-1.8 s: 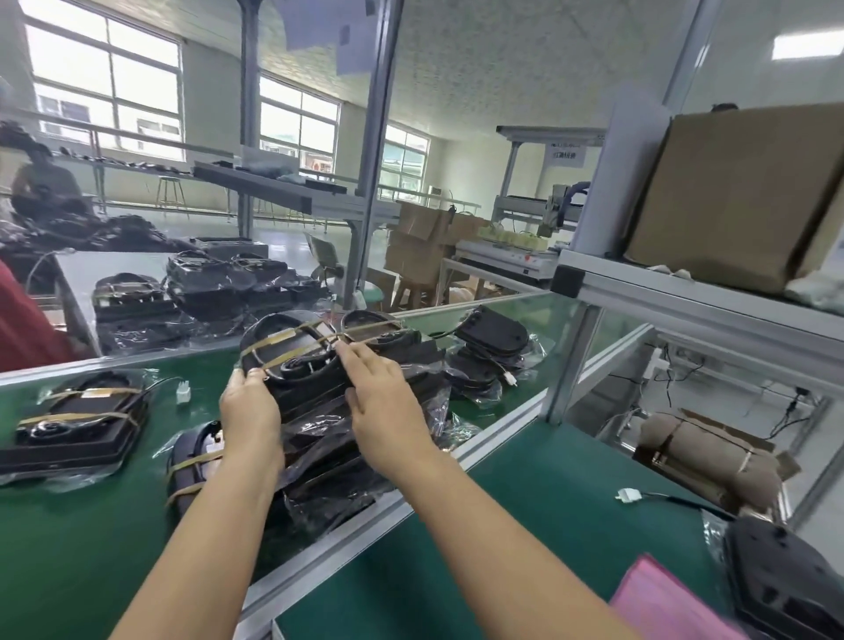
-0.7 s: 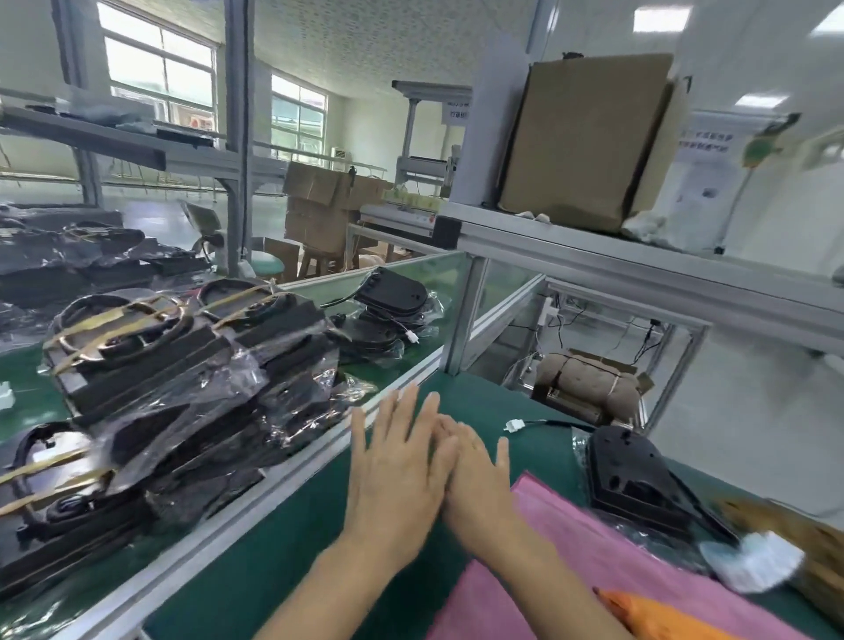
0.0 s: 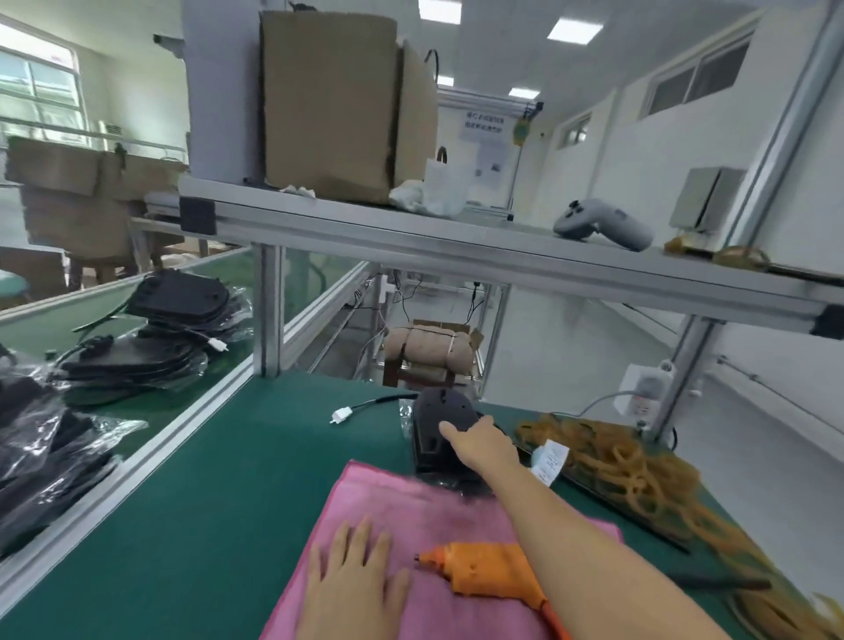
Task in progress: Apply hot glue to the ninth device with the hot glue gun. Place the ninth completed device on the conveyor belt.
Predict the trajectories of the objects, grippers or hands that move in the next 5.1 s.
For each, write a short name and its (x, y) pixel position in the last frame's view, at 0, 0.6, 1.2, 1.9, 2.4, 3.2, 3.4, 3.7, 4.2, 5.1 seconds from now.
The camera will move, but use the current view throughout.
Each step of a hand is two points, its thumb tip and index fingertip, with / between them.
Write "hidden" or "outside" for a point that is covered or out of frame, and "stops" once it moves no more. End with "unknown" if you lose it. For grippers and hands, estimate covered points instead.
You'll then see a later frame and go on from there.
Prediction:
black device with cable: (446, 429) (437, 433) (425, 362) (451, 565) (406, 599) (399, 608) (408, 623) (435, 603) outside (451, 623)
orange hot glue gun: (514, 574) (514, 574) (514, 574) (514, 574) (565, 593) (638, 592) (631, 583) (645, 596) stops
left hand: (406, 549)/(388, 498) (402, 561)/(385, 504) (401, 549)/(381, 497) (418, 544)/(451, 536) (346, 547)/(371, 559) (382, 566)/(394, 567) (391, 589)/(402, 570) (413, 583)/(430, 574) (438, 632)/(432, 597) outside/(400, 528)
right hand: (442, 423)/(487, 423) (437, 433)/(458, 437) (438, 366)/(438, 356) (469, 536)/(447, 528) outside/(584, 590) outside/(666, 609) (636, 630)/(640, 572) (498, 635)/(477, 601) (511, 603)/(497, 593) (478, 552)/(476, 558)

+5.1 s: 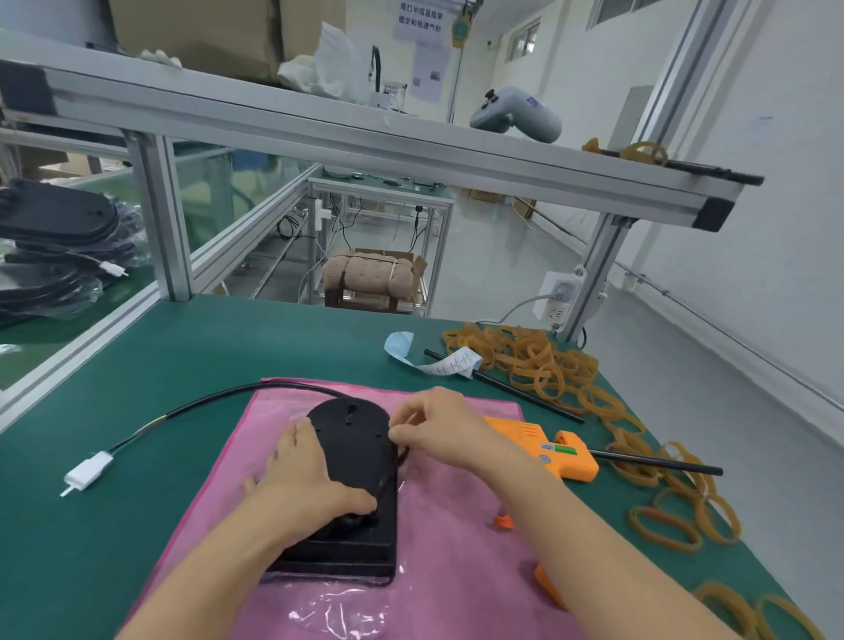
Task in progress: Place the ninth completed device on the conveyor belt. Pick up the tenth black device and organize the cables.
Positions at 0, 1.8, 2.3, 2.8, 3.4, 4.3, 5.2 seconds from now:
black device with cable: (350, 486) (337, 479) (341, 493) (343, 484) (345, 483) (353, 490) (384, 494)
left hand: (380, 505)/(318, 425) (302, 529)/(301, 556) (332, 413)/(352, 416) (304, 393)/(314, 387) (330, 421)/(334, 399) (330, 414)/(325, 410) (348, 419)/(334, 408)
right hand: (390, 436)/(389, 441) (294, 490)/(298, 485) (329, 527)/(343, 522) (309, 559)/(342, 516) (325, 505)/(319, 491) (370, 510)/(354, 494) (462, 608)/(423, 600)

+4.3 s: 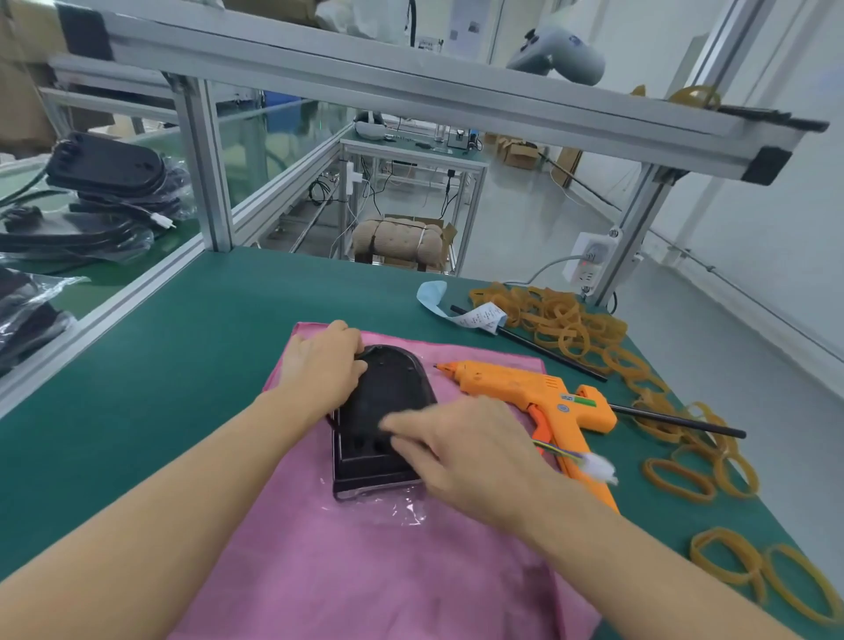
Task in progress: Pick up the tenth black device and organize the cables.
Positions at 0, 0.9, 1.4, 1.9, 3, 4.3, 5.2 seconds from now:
black device with cable: (380, 420) (407, 426) (403, 418) (406, 414) (397, 441) stops
strip of labels on blue backing: (462, 315) (462, 315) (462, 315) (462, 315) (446, 302) (465, 304) (486, 313)
left hand: (360, 354)/(355, 351) (376, 359)/(363, 349) (402, 470)/(462, 435) (370, 518)/(439, 469) (425, 404)/(450, 372) (470, 317)/(479, 301) (495, 302)/(487, 314)
right hand: (395, 426)/(381, 416) (475, 520)/(441, 513) (503, 468)/(514, 470) (458, 398)/(447, 400) (472, 317)/(462, 309) (479, 298)/(484, 276) (502, 299)/(498, 301)

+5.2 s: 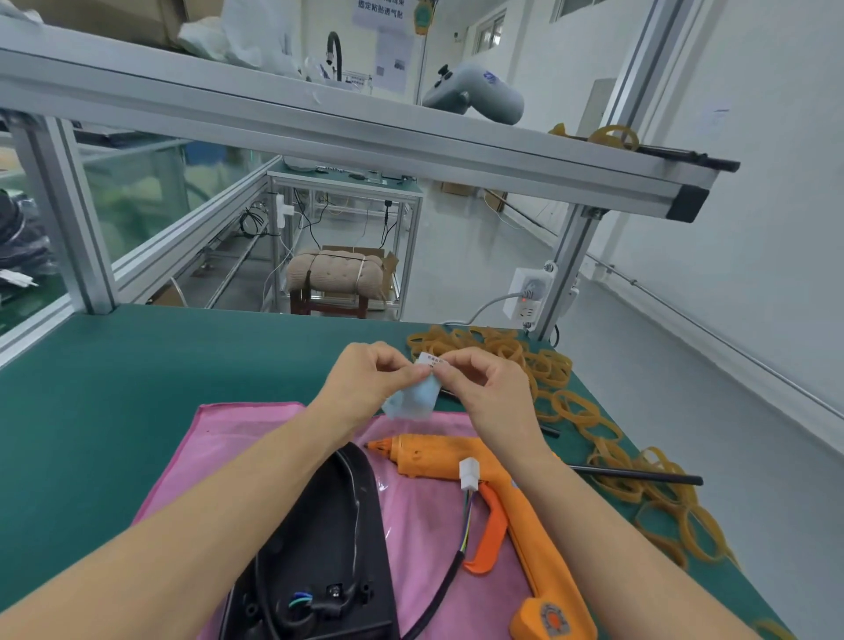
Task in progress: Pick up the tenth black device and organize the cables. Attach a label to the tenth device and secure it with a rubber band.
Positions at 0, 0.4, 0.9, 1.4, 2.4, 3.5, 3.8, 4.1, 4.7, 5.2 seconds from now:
black device with cable: (320, 554) (320, 554) (322, 550) (318, 549) (319, 549) (317, 553) (314, 554) (304, 546) (317, 532) (317, 548)
strip of labels on blue backing: (415, 389) (399, 405) (354, 386) stops
small white label: (429, 360) (429, 372) (310, 487) (309, 490) (317, 491) (317, 491) (316, 490) (303, 485) (321, 487) (324, 499)
tan rubber band: hidden hidden hidden hidden hidden (424, 426) (369, 468) (388, 459) (401, 396) (340, 418)
left hand: (429, 366)/(421, 380) (408, 389)/(414, 392) (264, 469)/(268, 431) (310, 493)/(290, 444) (302, 501)/(297, 447) (265, 442)/(260, 461) (305, 504)/(284, 502) (273, 516)/(309, 459) (303, 495)/(306, 387) (350, 442)/(338, 400)
right hand: (436, 363)/(432, 365) (437, 363)/(433, 376) (297, 473)/(313, 490) (300, 468)/(323, 475) (566, 416)/(563, 405) (396, 424)/(394, 414) (337, 488)/(366, 484) (341, 496)/(369, 397) (352, 420)/(344, 375) (313, 493)/(320, 443)

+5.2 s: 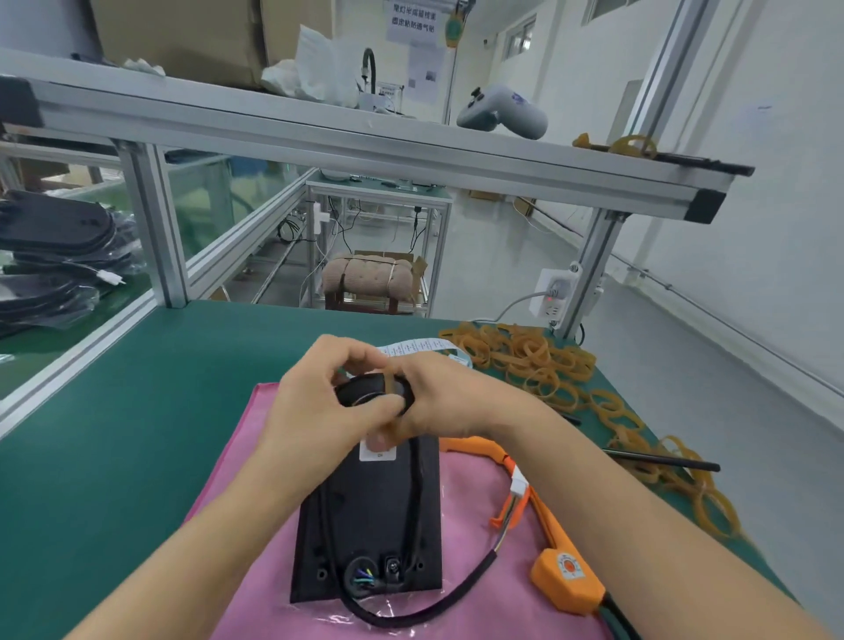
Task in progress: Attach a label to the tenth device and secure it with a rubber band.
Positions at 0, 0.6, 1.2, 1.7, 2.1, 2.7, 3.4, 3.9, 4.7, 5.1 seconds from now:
black device with cable: (372, 488) (371, 506) (371, 505) (370, 502) (380, 498) (361, 473) (336, 483) (335, 485) (338, 487) (342, 481)
small white label: (377, 450) (379, 463) (380, 476) (381, 469) (386, 462) (361, 424) (339, 431) (337, 432) (341, 433) (344, 432)
tan rubber band: (390, 385) (361, 415) (330, 446) (341, 463) (364, 469) (361, 432) (336, 432) stops
tan rubber band: hidden hidden hidden hidden hidden hidden hidden hidden (541, 350) (514, 368)
left hand: (399, 403)/(391, 368) (395, 361)/(407, 334) (282, 428)/(274, 390) (369, 501)/(357, 397) (376, 501)/(372, 407) (352, 456)/(359, 428) (331, 448)/(313, 430) (313, 447)/(303, 422) (320, 451)/(311, 423) (325, 451)/(320, 430)
right hand: (369, 444)/(372, 408) (372, 453)/(390, 425) (362, 467)/(374, 420) (360, 462)/(369, 402) (398, 512)/(418, 413) (475, 408)/(469, 388) (634, 528)/(639, 520) (588, 415)/(585, 403) (542, 354)/(533, 372) (526, 367)/(506, 337)

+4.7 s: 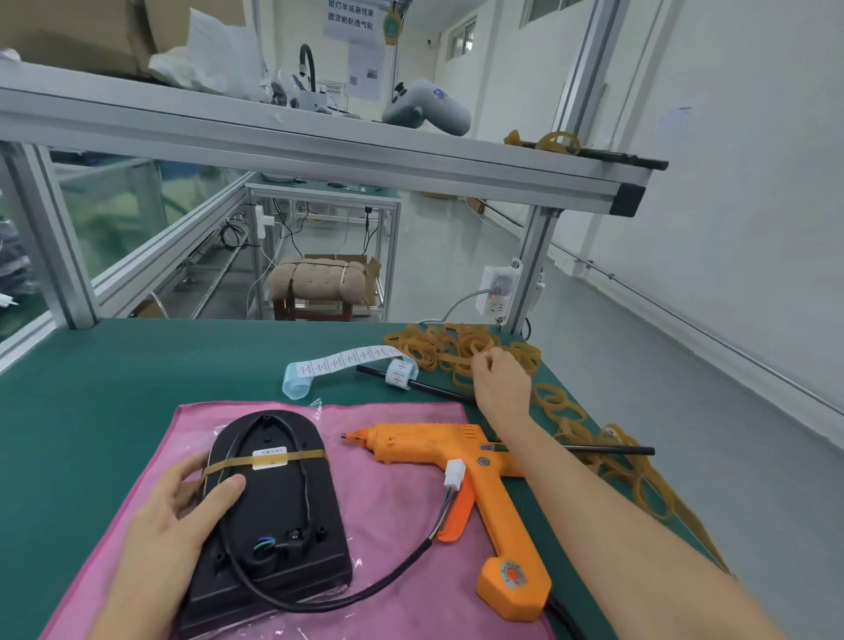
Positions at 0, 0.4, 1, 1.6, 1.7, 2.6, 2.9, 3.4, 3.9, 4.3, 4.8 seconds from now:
black device with cable: (268, 517) (272, 511) (273, 509) (269, 517) (271, 511) (266, 469) (270, 469) (273, 472) (275, 432) (322, 412) (335, 454)
small white label: (269, 458) (272, 456) (270, 457) (276, 456) (278, 454) (272, 412) (272, 415) (275, 418) (299, 384) (347, 374) (357, 397)
tan rubber band: (266, 459) (268, 458) (266, 459) (273, 458) (275, 458) (268, 414) (267, 417) (272, 420) (300, 390) (348, 384) (357, 403)
tan rubber band: (483, 350) (448, 373) (402, 635) (352, 509) (345, 504) (348, 478) (342, 487) (340, 499) (312, 473) (324, 471) (277, 524)
left hand: (244, 481)/(233, 450) (249, 480)/(244, 458) (258, 503)/(258, 469) (255, 510)/(258, 454) (256, 511)/(259, 451) (281, 524)/(259, 424) (296, 570)/(264, 435) (295, 566)/(267, 433) (308, 518)/(291, 531) (275, 531)/(284, 521) (167, 571)/(232, 470)
right hand: (484, 354)/(476, 373) (461, 372)/(438, 342) (350, 584)/outside (319, 502)/(333, 538) (309, 503)/(330, 534) (310, 467)/(290, 484) (304, 475)/(292, 494) (287, 501)/(283, 504) (267, 471)/(293, 510) (289, 455)/(299, 476) (329, 496)/(323, 496)

